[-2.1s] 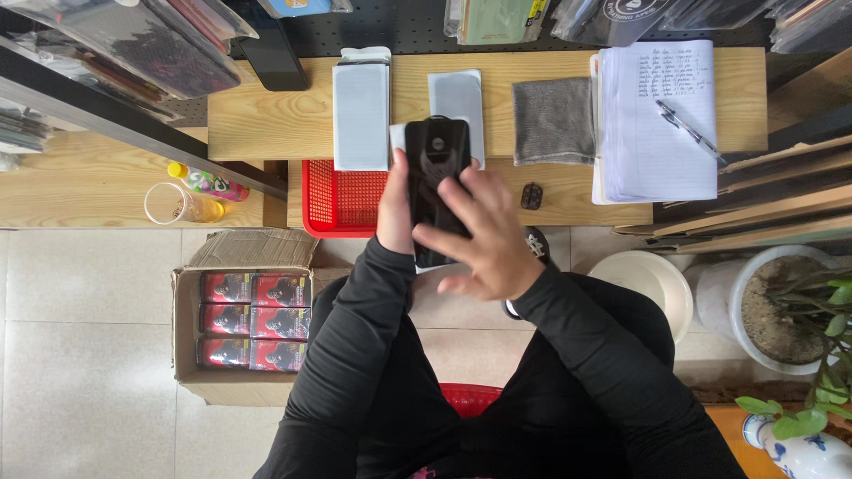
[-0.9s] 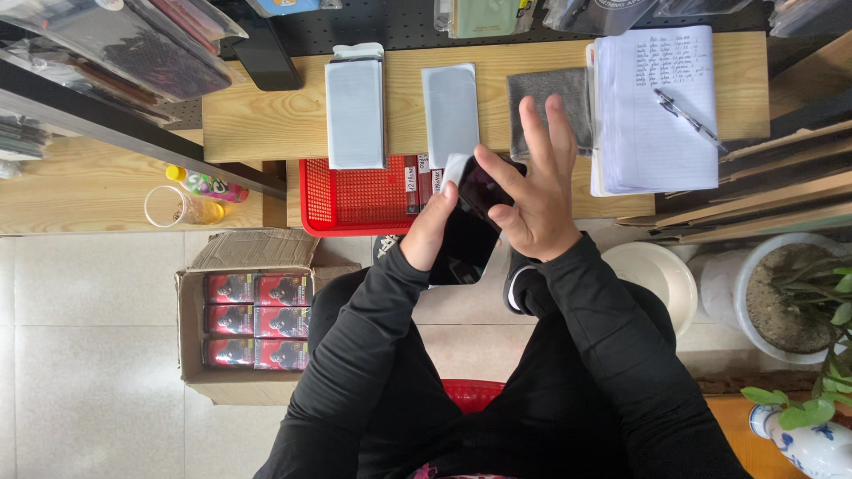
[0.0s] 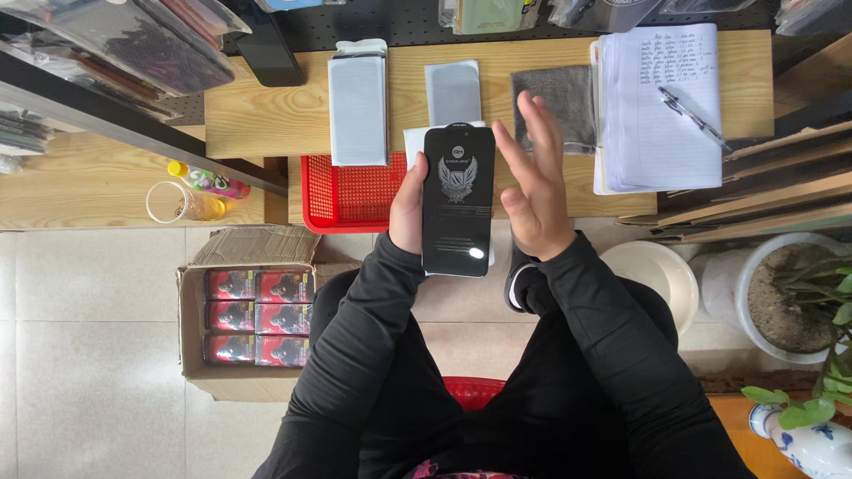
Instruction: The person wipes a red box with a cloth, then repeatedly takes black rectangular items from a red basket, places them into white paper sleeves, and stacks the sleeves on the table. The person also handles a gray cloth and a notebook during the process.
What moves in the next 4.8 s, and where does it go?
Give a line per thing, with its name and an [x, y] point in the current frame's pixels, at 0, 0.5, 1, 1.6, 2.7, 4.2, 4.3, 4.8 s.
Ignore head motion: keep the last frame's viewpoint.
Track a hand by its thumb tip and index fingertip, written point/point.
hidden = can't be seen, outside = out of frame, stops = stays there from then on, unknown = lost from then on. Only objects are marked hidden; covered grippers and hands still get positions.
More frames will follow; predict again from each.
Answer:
black screen protector with eagle logo: [458, 200] [428, 182] [408, 173] [390, 159] [391, 159] [473, 200] [472, 194] [510, 192]
white paper sleeve: [417, 146] [386, 134] [400, 170] [387, 165] [390, 170] [461, 182] [460, 177] [447, 176]
left hand: [419, 158]/[472, 160] [391, 150]/[433, 138] [363, 146]/[424, 127] [334, 138]/[383, 114] [327, 140]/[379, 112] [504, 216]/[478, 130] [507, 214]/[470, 124] [472, 177]/[452, 123]
right hand: [507, 200]/[493, 129] [478, 230]/[458, 162] [467, 246]/[442, 182] [441, 290]/[411, 232] [451, 268]/[431, 210] [495, 184]/[505, 123] [480, 190]/[497, 126] [550, 149]/[520, 109]

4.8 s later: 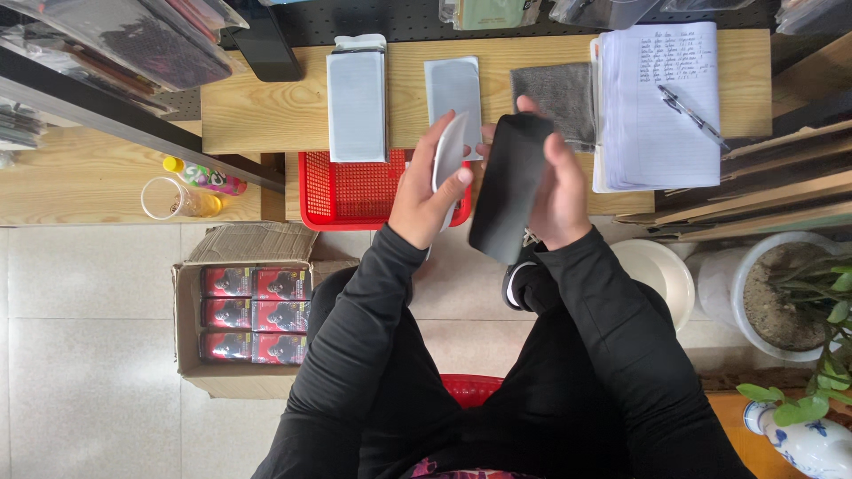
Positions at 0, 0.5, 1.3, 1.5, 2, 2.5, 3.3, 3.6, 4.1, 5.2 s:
black screen protector with eagle logo: [510, 189] [528, 190] [523, 189] [518, 192] [517, 190] [518, 191] [519, 190] [518, 190] [513, 189] [458, 164]
white paper sleeve: [447, 173] [447, 173] [446, 174] [445, 172] [446, 172] [448, 174] [450, 179] [451, 179] [450, 176] [442, 200]
left hand: [472, 174]/[453, 119] [473, 172]/[454, 124] [472, 166]/[450, 123] [472, 165]/[449, 123] [471, 165]/[452, 122] [470, 163]/[455, 123] [471, 163]/[461, 130] [467, 164]/[460, 130] [466, 159]/[458, 127] [432, 170]/[469, 141]
right hand: [551, 146]/[520, 106] [583, 150]/[518, 112] [573, 150]/[518, 115] [563, 157]/[516, 120] [563, 145]/[511, 116] [568, 143]/[511, 116] [573, 148]/[504, 123] [571, 152]/[502, 124] [562, 155]/[501, 125] [531, 146]/[530, 119]

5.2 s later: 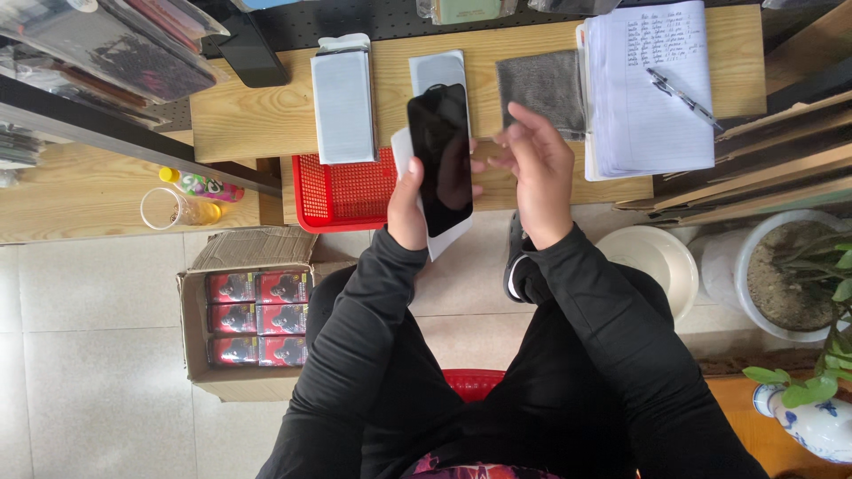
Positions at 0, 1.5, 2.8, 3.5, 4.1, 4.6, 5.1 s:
black screen protector with eagle logo: [442, 160] [432, 164] [446, 181] [445, 171] [474, 164] [550, 132] [560, 122]
white paper sleeve: [429, 197] [420, 195] [428, 202] [429, 197] [458, 168] [464, 161] [464, 164]
left hand: [416, 167]/[453, 136] [389, 166]/[458, 150] [397, 168]/[478, 166] [400, 158]/[469, 149] [467, 170]/[476, 150] [459, 169]/[466, 167] [456, 174]/[461, 160]
right hand: [514, 138]/[513, 110] [497, 151]/[495, 129] [490, 156]/[482, 136] [490, 152]/[480, 133] [481, 156]/[508, 105] [599, 111]/[599, 74] [625, 102]/[610, 83]

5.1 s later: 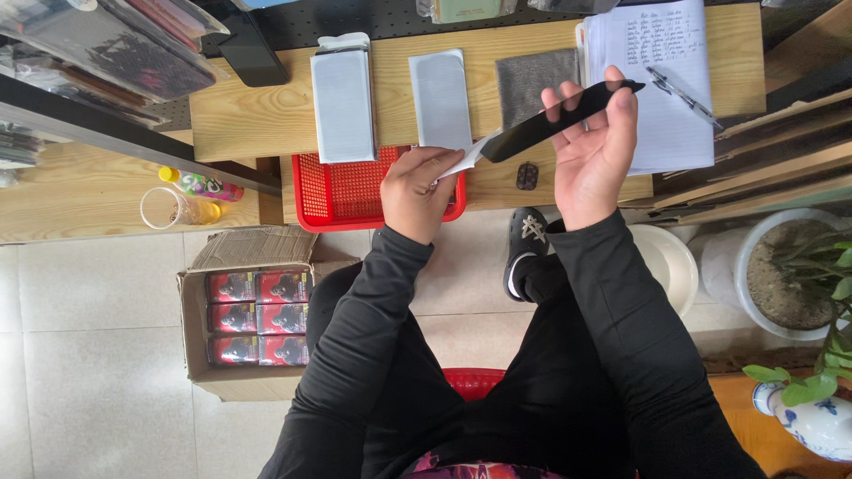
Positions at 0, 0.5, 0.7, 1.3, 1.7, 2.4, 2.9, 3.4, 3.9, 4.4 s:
black screen protector with eagle logo: [559, 120] [475, 138] hidden hidden hidden hidden hidden hidden hidden hidden
white paper sleeve: [463, 162] [463, 177] [465, 188] [462, 193] [431, 181] [483, 181] [477, 185] [458, 209] [401, 167] [405, 115]
left hand: [455, 172]/[460, 158] [466, 173]/[462, 167] [467, 171]/[461, 167] [465, 166]/[461, 168] [384, 130]/[394, 150] [472, 169]/[457, 186] [468, 173]/[457, 192] [441, 152]/[453, 170] [337, 114]/[366, 122] [401, 142]/[373, 110]
right hand: [624, 99]/[608, 81] [495, 147]/[494, 123] [484, 159]/[482, 131] [484, 161]/[484, 142] [436, 242]/[450, 257] [506, 139]/[490, 169] [515, 136]/[501, 154] [493, 141]/[489, 149] [433, 217]/[438, 242] [455, 177]/[449, 200]

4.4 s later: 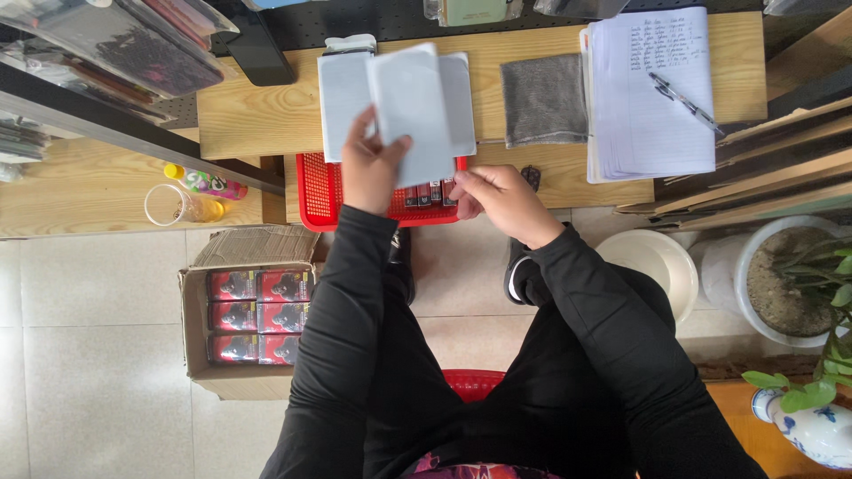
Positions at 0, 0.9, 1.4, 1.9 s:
white paper sleeve: [411, 116] [448, 107] stops
left hand: [407, 143]/[380, 111] [372, 140]/[343, 120] [379, 142]/[338, 114] [381, 144]/[345, 115]
right hand: [460, 178]/[453, 201] [453, 196]/[450, 204] [452, 206]/[448, 207] [451, 212]/[446, 212]

